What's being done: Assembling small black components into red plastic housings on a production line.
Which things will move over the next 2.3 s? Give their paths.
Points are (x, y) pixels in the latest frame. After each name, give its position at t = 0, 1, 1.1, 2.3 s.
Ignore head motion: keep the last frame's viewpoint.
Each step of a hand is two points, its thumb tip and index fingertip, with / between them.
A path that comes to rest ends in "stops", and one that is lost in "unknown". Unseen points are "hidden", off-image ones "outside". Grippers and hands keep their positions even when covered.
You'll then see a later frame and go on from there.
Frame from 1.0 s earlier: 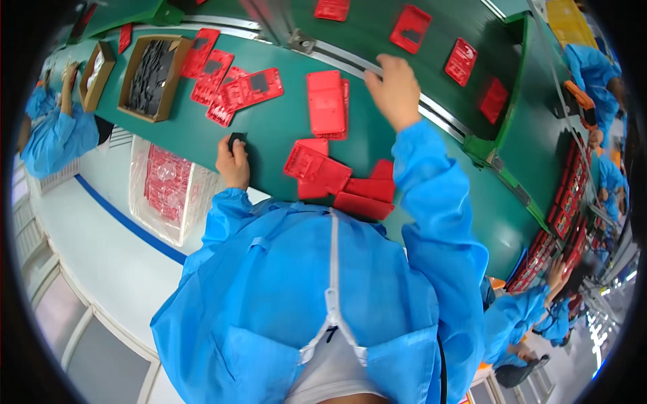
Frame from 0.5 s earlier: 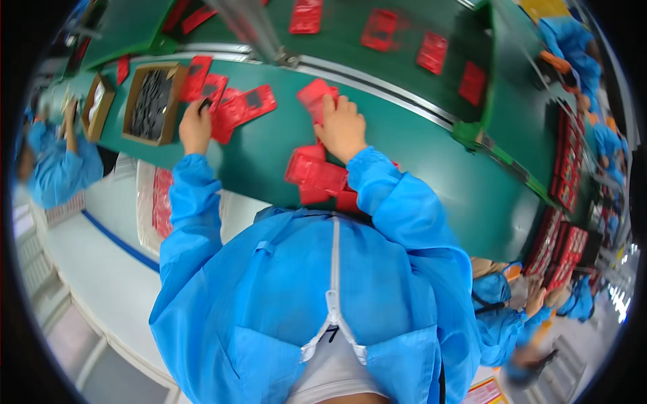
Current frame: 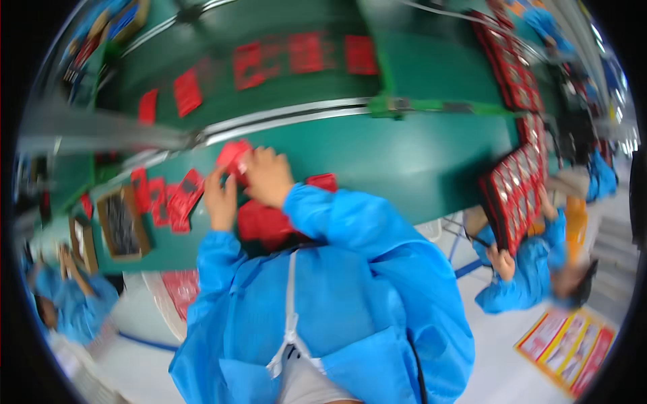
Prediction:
red plastic housing: (234, 158) (294, 169) (296, 164) hidden
red plastic housing: (243, 167) (338, 165) (355, 170) hidden
left hand: (231, 178)/(224, 169) (289, 163)/(294, 154) (293, 162)/(297, 152) (319, 73)/(321, 68)
right hand: (251, 185)/(254, 159) (349, 180)/(348, 171) (364, 181)/(364, 173) (413, 153)/(419, 144)

